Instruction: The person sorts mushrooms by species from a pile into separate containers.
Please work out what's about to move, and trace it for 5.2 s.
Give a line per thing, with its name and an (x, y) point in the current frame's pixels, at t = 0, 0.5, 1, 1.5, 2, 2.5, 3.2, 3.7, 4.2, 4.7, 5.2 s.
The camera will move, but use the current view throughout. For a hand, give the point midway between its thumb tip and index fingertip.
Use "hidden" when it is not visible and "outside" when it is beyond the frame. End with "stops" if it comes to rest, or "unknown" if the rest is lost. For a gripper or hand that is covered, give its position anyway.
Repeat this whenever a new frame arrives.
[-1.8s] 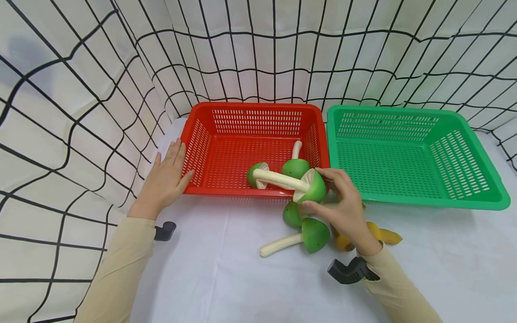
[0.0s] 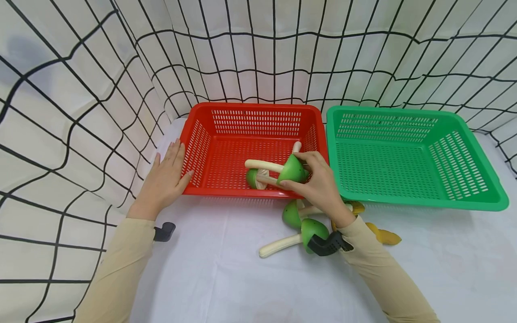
right hand: (278, 169) (276, 173) (279, 173) (286, 181) (296, 193) (302, 207) (304, 228) (301, 231) (299, 233) stops

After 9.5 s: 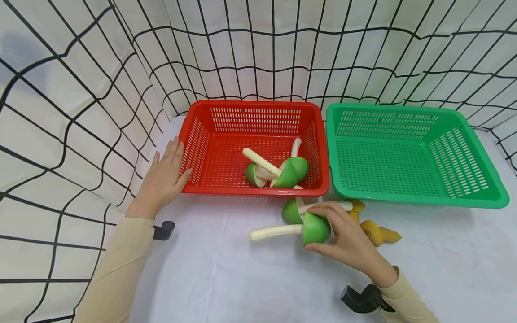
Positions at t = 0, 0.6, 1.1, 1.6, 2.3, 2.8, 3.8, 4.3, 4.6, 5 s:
green-capped mushroom with long white stem: (301, 230) (301, 226) (302, 220) (301, 216) (300, 205) (299, 198) (298, 178) (295, 166) (293, 160) (291, 155)
right hand: (296, 229) (296, 226) (296, 220) (297, 216) (298, 206) (298, 199) (295, 180) (291, 168) (290, 161) (288, 155)

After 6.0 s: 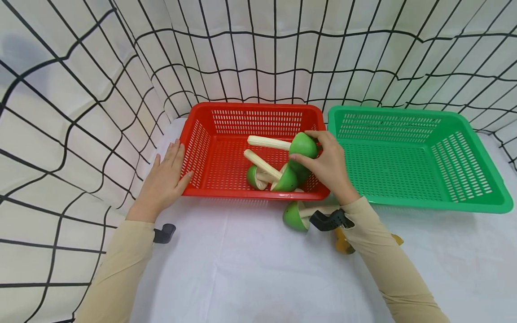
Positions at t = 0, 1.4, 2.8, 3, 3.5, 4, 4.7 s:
green-capped mushroom with long white stem: (292, 146) (290, 136) stops
right hand: (287, 145) (306, 153) (346, 202) (349, 206) (354, 212) (348, 218) (343, 215)

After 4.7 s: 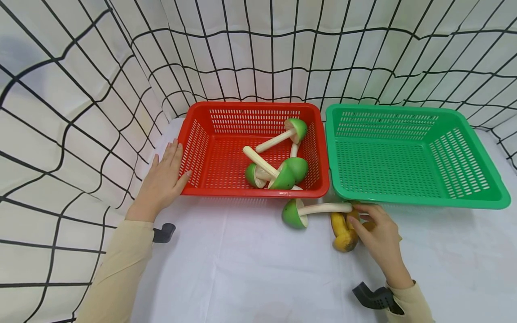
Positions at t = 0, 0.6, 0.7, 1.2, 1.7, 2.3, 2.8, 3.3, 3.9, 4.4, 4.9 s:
green-capped mushroom with long white stem: (305, 211) (305, 212) (305, 212) (303, 212) (302, 212) (300, 212) (298, 216) stops
right hand: (341, 213) (338, 213) (338, 214) (335, 217) (330, 220) (317, 221) (305, 222) stops

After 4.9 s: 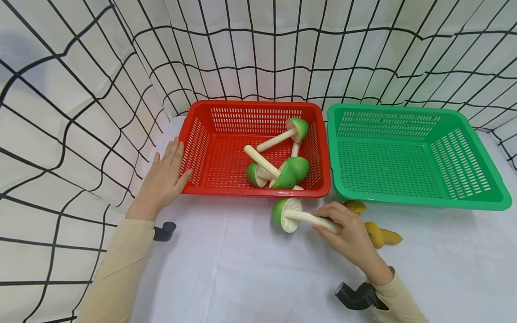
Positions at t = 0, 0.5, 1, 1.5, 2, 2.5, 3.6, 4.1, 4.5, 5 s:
green-capped mushroom with long white stem: (296, 215) (294, 216) (290, 206) (288, 190) (285, 189) (279, 188) (273, 155) (273, 148) (272, 143) (270, 141)
right hand: (303, 221) (301, 221) (299, 212) (297, 196) (294, 194) (290, 189) (282, 159) (280, 152) (279, 146) (275, 143)

